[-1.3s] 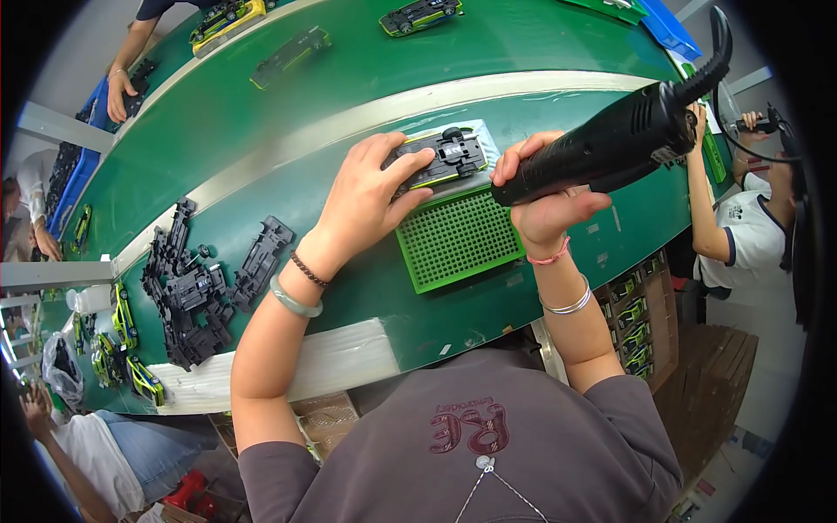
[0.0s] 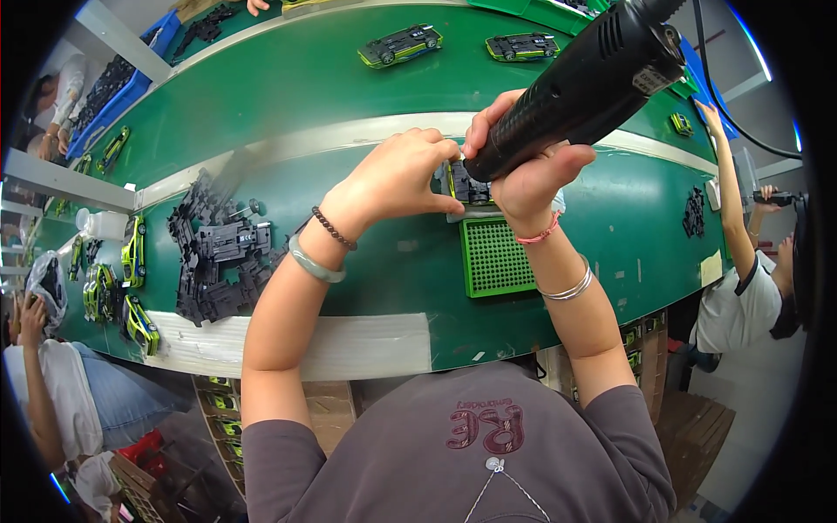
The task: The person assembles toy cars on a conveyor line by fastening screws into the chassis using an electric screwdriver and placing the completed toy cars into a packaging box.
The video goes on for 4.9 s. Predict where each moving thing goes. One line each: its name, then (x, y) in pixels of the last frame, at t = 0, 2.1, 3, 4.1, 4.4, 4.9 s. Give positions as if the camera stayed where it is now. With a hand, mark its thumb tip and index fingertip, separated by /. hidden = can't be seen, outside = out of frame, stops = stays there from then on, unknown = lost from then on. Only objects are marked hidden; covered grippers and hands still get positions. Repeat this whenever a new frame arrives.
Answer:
black electric screwdriver: (575, 94) (662, 228) (612, 218) (620, 217) (619, 215) (633, 208)
lime green toy car: (473, 183) (262, 92) (288, 485) (194, 438) (180, 420) (158, 391)
left hand: (456, 208)/(458, 158) (249, 112)/(251, 84) (280, 488)/(274, 490) (172, 458)/(186, 419) (158, 439)/(170, 401) (140, 407)/(148, 374)
right hand: (606, 169)/(489, 113) (624, 205)/(626, 209) (621, 185)/(619, 187) (617, 189)/(624, 185) (621, 194)/(628, 187) (617, 195)/(621, 184)

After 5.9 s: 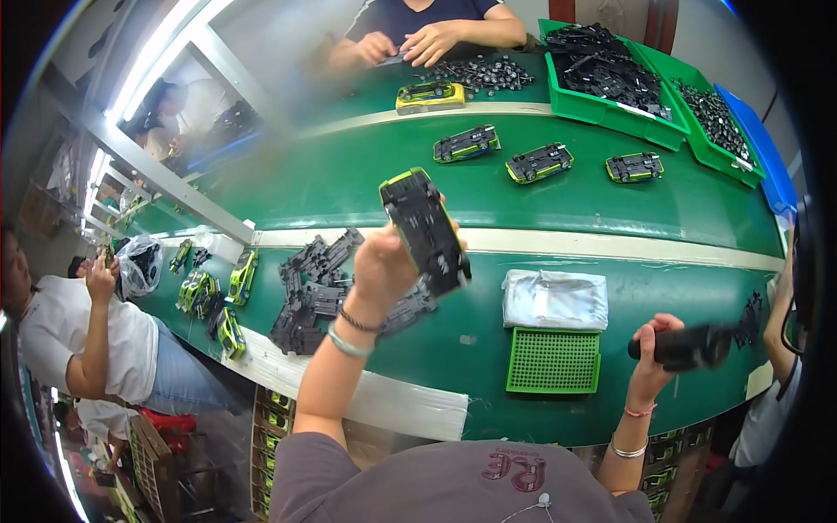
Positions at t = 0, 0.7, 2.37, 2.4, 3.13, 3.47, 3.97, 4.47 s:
black electric screwdriver: (683, 348) (639, 324) (639, 324) (639, 324) (639, 324) (639, 324) (633, 329) (635, 322)
lime green toy car: (425, 231) (473, 320) (445, 180) (428, 181) (229, 227) (227, 383) (354, 457) hidden
left hand: (397, 239)/(440, 198) (443, 304)/(498, 290) (430, 193)/(433, 170) (417, 194)/(419, 172) (233, 250)/(216, 235) (236, 401)/(217, 393) (342, 451)/(345, 454) (321, 425)/(322, 421)
right hand: (649, 325)/(656, 319) (573, 333)/(587, 317) (650, 381)/(645, 386) (651, 382)/(647, 387) (663, 362)/(656, 361) (655, 335)/(667, 316) (638, 336)/(656, 307) (629, 353)/(653, 322)

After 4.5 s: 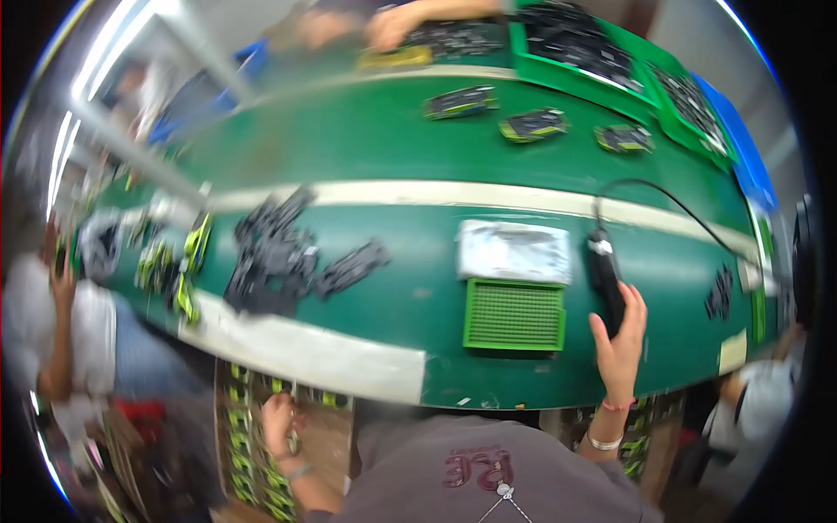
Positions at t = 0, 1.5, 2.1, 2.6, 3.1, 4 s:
black electric screwdriver: (607, 281) (632, 275) (669, 349) (671, 294) (656, 285) (698, 260)
lime green toy car: (460, 102) (519, 237) (524, 245) stops
left hand: (274, 398)/(275, 394) (476, 251)/(512, 222) (491, 264)/(524, 238) (492, 268)/(525, 240) unknown
right hand: (598, 316)/(624, 285) (618, 304)/(642, 289) (642, 390)/(632, 313) (668, 356)/(607, 275) (655, 342)/(596, 273) (706, 330)/(638, 235)

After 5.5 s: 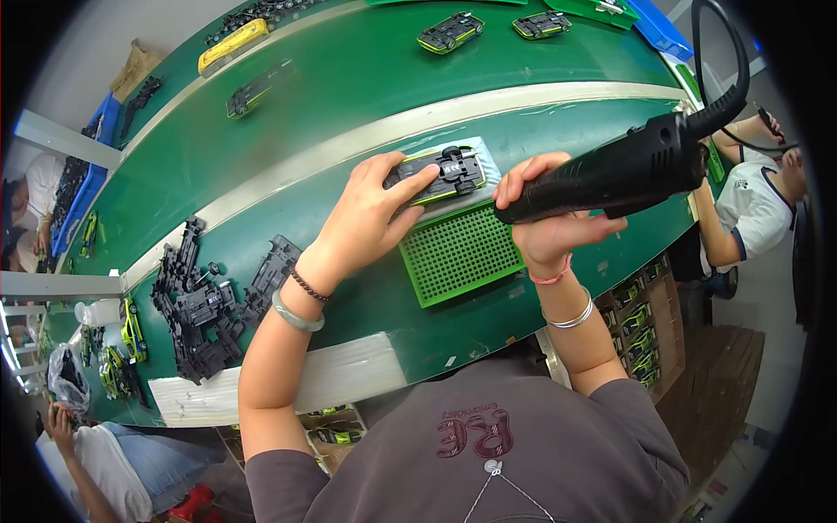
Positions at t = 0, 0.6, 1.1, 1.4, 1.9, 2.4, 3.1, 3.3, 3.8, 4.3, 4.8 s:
black electric screwdriver: (608, 173) (591, 170) (619, 171) (520, 68) (416, 76) (352, 92) (630, 169) (631, 170) (631, 173) (618, 161) (608, 153)
lime green toy car: (435, 177) (429, 179) (424, 181) (410, 184) (409, 189) (428, 180) (172, 183) (216, 163) (422, 69) (196, 178) (295, 471)
right hand: (642, 230)/(533, 169) (623, 225)/(521, 175) (657, 225)/(547, 159) (600, 143)/(415, 111) (486, 130)/(362, 137) (402, 132)/(346, 157) (656, 209)/(587, 164) (655, 209)/(586, 167) (651, 212)/(582, 170) (647, 190)/(581, 154) (648, 174)/(572, 135)

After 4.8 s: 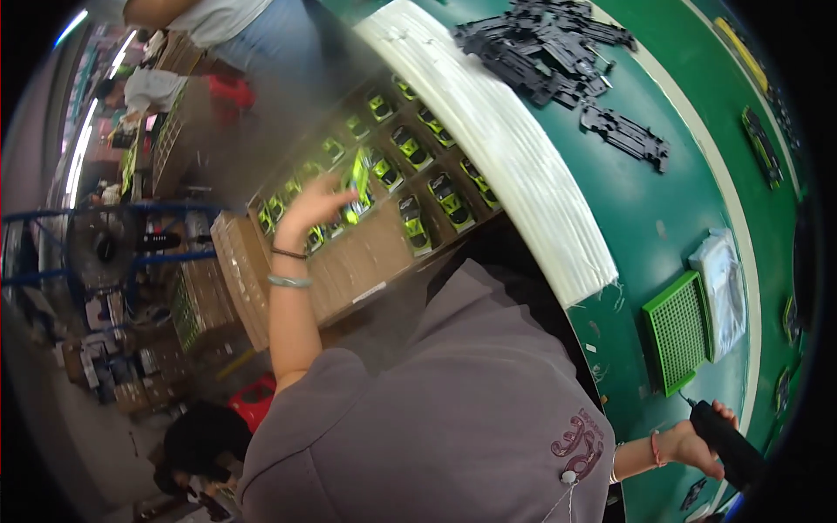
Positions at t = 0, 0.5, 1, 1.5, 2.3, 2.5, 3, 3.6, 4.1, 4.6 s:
black electric screwdriver: (726, 445) (721, 439) (716, 449) (721, 440) (723, 455) (719, 473) (739, 432) (749, 411) hidden hidden
lime green toy car: (761, 146) (761, 146) (761, 146) (765, 183) (723, 299) stops
left hand: (355, 193)/(342, 186) (380, 230)/(359, 233) (759, 166)/(774, 154) (752, 184)/(765, 171) (703, 295)/(730, 292) (703, 290)/(729, 288) (703, 295)/(729, 292) stops
right hand: (715, 481)/(734, 410) (704, 477)/(723, 405) (694, 482)/(711, 416) (701, 472)/(716, 405) (695, 491)/(717, 414) (674, 512)/(735, 407) (705, 468)/(736, 373) (721, 448)/(739, 356) unknown

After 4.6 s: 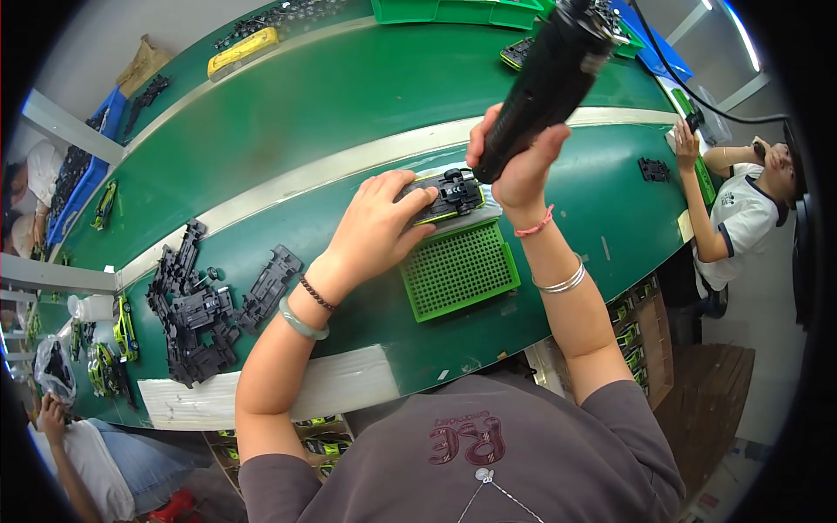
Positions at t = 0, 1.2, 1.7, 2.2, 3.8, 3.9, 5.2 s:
black electric screwdriver: (543, 92) (576, 180) (572, 179) (626, 178) (562, 90) (567, 98) (568, 234)
lime green toy car: (437, 197) (430, 197) (435, 197) (426, 199) (426, 199) (425, 199) (395, 90)
left hand: (426, 227)/(431, 194) (424, 228)/(428, 193) (424, 228)/(429, 191) (380, 238)/(371, 184) (385, 233)/(379, 185) (385, 234)/(379, 186) (418, 68)/(417, 49)
right hand: (578, 136)/(483, 127) (613, 234)/(520, 185) (593, 235)/(503, 194) (669, 241)/(556, 155) (598, 146)/(479, 128) (603, 149)/(505, 134) (516, 314)/(520, 309)

